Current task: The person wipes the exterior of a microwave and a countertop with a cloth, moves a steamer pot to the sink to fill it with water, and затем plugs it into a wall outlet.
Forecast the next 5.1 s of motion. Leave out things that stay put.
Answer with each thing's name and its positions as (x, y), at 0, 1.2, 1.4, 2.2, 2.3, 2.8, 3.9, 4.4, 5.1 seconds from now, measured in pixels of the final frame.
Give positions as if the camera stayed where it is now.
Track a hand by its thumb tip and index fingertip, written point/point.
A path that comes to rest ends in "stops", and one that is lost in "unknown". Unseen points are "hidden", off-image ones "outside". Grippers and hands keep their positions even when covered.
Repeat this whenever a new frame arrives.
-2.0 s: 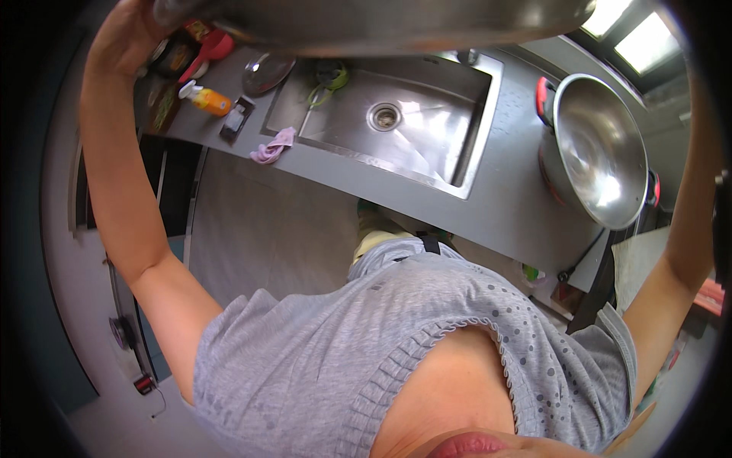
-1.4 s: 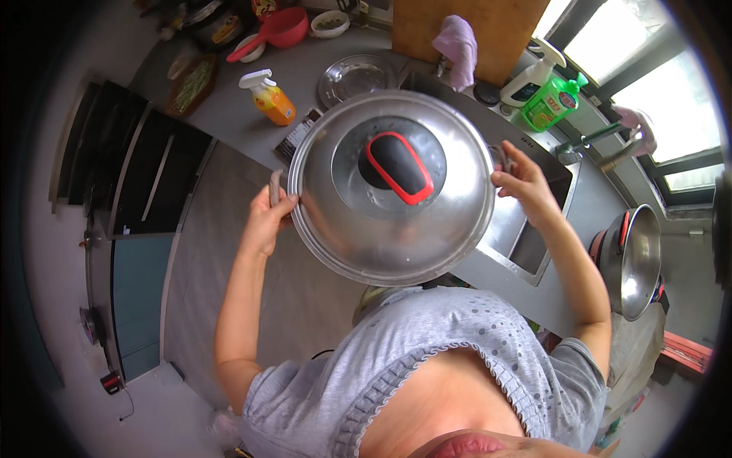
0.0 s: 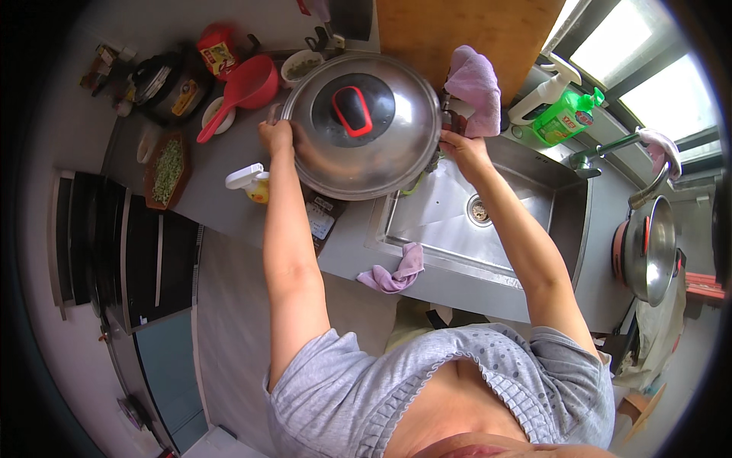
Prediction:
steel electric pot with red handles: (650, 250) (650, 250) (650, 250) (650, 250) (650, 250) (629, 257) (584, 251) stops
left hand: (283, 120)/(280, 121) (357, 141)/(344, 121) (380, 238)/(371, 218) (606, 253)/(601, 229) (622, 236)/(613, 218) (601, 234)/(600, 229) (532, 181)/(531, 181) (577, 170)/(577, 171) (530, 191)/(529, 191)
right hand: (443, 132)/(448, 119) (512, 217)/(510, 204) (555, 243)/(555, 232) (684, 280)/(686, 279) (678, 267)/(680, 271) (659, 265)/(662, 257) (647, 249)/(650, 243) stops

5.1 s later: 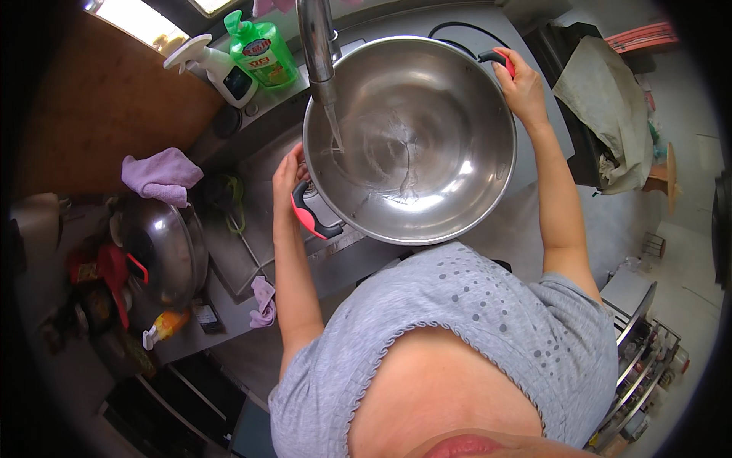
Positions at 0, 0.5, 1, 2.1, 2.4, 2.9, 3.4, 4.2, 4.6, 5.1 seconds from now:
steel electric pot with red handles: (409, 141) (408, 141) (408, 141) (404, 142) (402, 142) (400, 144) (398, 144) (395, 145) stops
left hand: (288, 153)/(301, 145) (291, 213)/(303, 196) (296, 216)/(305, 200) (293, 219)/(301, 203) stops
right hand: (496, 62)/(497, 51) (492, 58)/(493, 47) (492, 59)/(493, 48) (488, 57)/(490, 46) (486, 57)/(488, 45) (483, 57)/(485, 43) (483, 57)/(484, 43) (477, 56)/(479, 42) stops

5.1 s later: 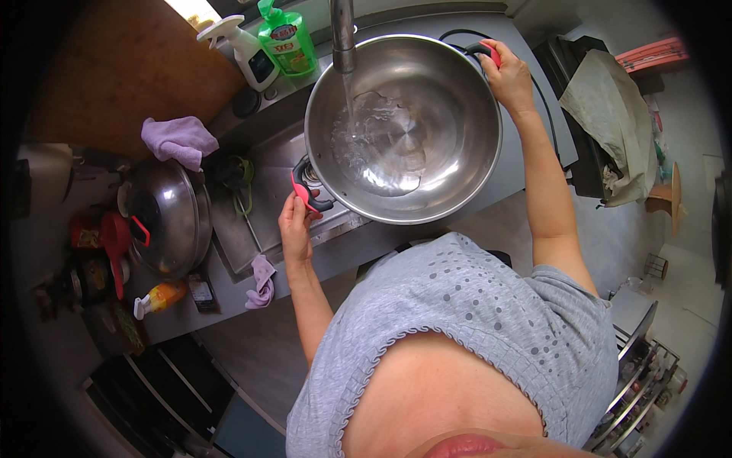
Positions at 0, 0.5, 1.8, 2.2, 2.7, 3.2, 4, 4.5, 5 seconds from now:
steel electric pot with red handles: (403, 129) (413, 131) (418, 146) (412, 139) (436, 114) (485, 69) (493, 52) (478, 55) (479, 55)
black power plug with cord: hidden hidden hidden hidden hidden (553, 170) (553, 170) (580, 95) (579, 1)
left hand: (297, 196)/(307, 185) (295, 158)/(305, 154) (351, 60)/(348, 57) (312, 78)/(317, 80) (348, 139)/(344, 125) (400, 76)/(393, 67) (412, 46)/(399, 40) (386, 44)/(375, 39) (390, 47)/(380, 44)
right hand: (484, 54)/(485, 43) (488, 56)/(489, 44) (492, 60)/(494, 49) (491, 58)/(494, 47) (502, 45)/(501, 35) (522, 24)/(519, 15) (558, 155)/(553, 147) (574, 103)/(576, 99) (569, 4)/(568, 9)

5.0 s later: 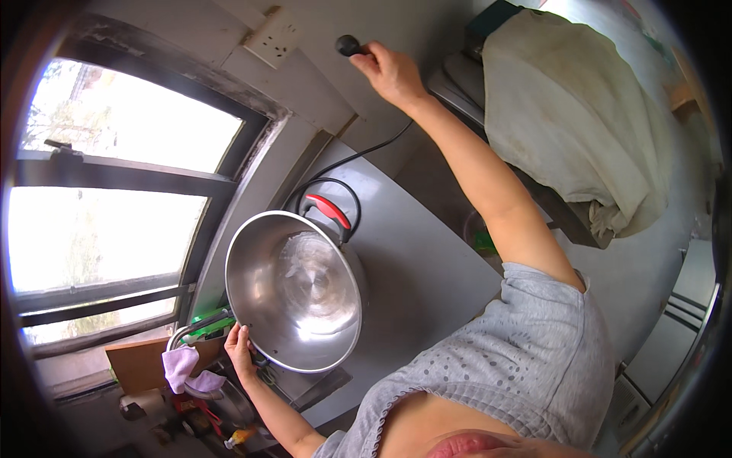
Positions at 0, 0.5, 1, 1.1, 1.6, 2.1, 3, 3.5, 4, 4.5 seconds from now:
steel electric pot with red handles: (294, 291) (296, 291) (297, 289) (298, 289) (300, 290) (333, 316) stops
black power plug with cord: (348, 46) (293, 54) (290, 55) (286, 54) (283, 53) hidden hidden hidden (271, 138) (271, 138)
left hand: (244, 327)/(243, 319) (248, 327)/(247, 320) (248, 325)/(248, 319) (249, 325)/(249, 319) (250, 325)/(250, 319) (228, 312)/(225, 304) (417, 436)/(414, 432) (452, 408)/(449, 404) (477, 385)/(473, 382) (481, 382)/(476, 379)
right hand: (353, 61)/(368, 59) (296, 64)/(311, 63) (298, 61)/(318, 62) (298, 60)/(318, 61) (295, 58)/(315, 58) (407, 162)/(405, 152) (405, 306)/(404, 290) (374, 266)/(372, 237) (364, 255)/(366, 230) (359, 253)/(366, 225)

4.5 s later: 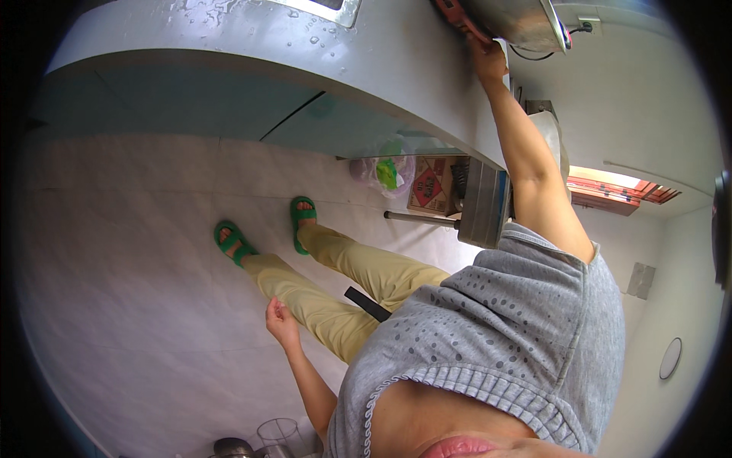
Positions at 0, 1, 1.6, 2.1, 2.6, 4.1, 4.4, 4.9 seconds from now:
left hand: (282, 305)/(275, 297) (307, 295)/(287, 289) (302, 292)/(283, 286) (298, 290)/(280, 284) (296, 288)/(278, 282) (295, 288)/(278, 282) (294, 287)/(276, 281) (282, 306)/(266, 302)
right hand: (467, 37)/(481, 43) (468, 32)/(482, 39) (466, 28)/(491, 39) (466, 25)/(503, 41) (477, 35)/(496, 41) (474, 28)/(479, 33) (466, 25)/(473, 29) (449, 45)/(468, 49)

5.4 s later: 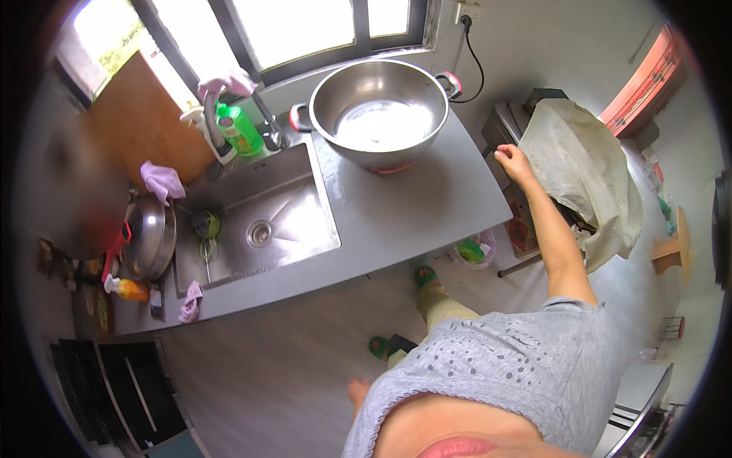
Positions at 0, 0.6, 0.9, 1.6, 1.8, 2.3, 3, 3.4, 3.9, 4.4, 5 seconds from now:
black power plug with cord: (465, 21) (465, 30) (467, 25) (480, 34) (473, 58) (439, 178) (398, 218) stops
left hand: (366, 380)/(356, 378) (389, 349)/(378, 349) (396, 351)/(385, 355) (413, 354)/(405, 357) (403, 350)/(394, 353) (414, 365)/(407, 369) (397, 386)/(393, 388) (348, 382)/(344, 383) (364, 377)/(363, 380) (359, 383)/(354, 383) outside
right hand: (493, 150)/(497, 145) (462, 33)/(469, 33) (459, 30)/(468, 30) (472, 39)/(481, 47) (470, 64)/(478, 70) (436, 190)/(440, 176) (423, 225)/(422, 221) (445, 262)/(446, 259) (390, 259)/(390, 256) (324, 262)/(323, 261) (433, 339)/(435, 337)

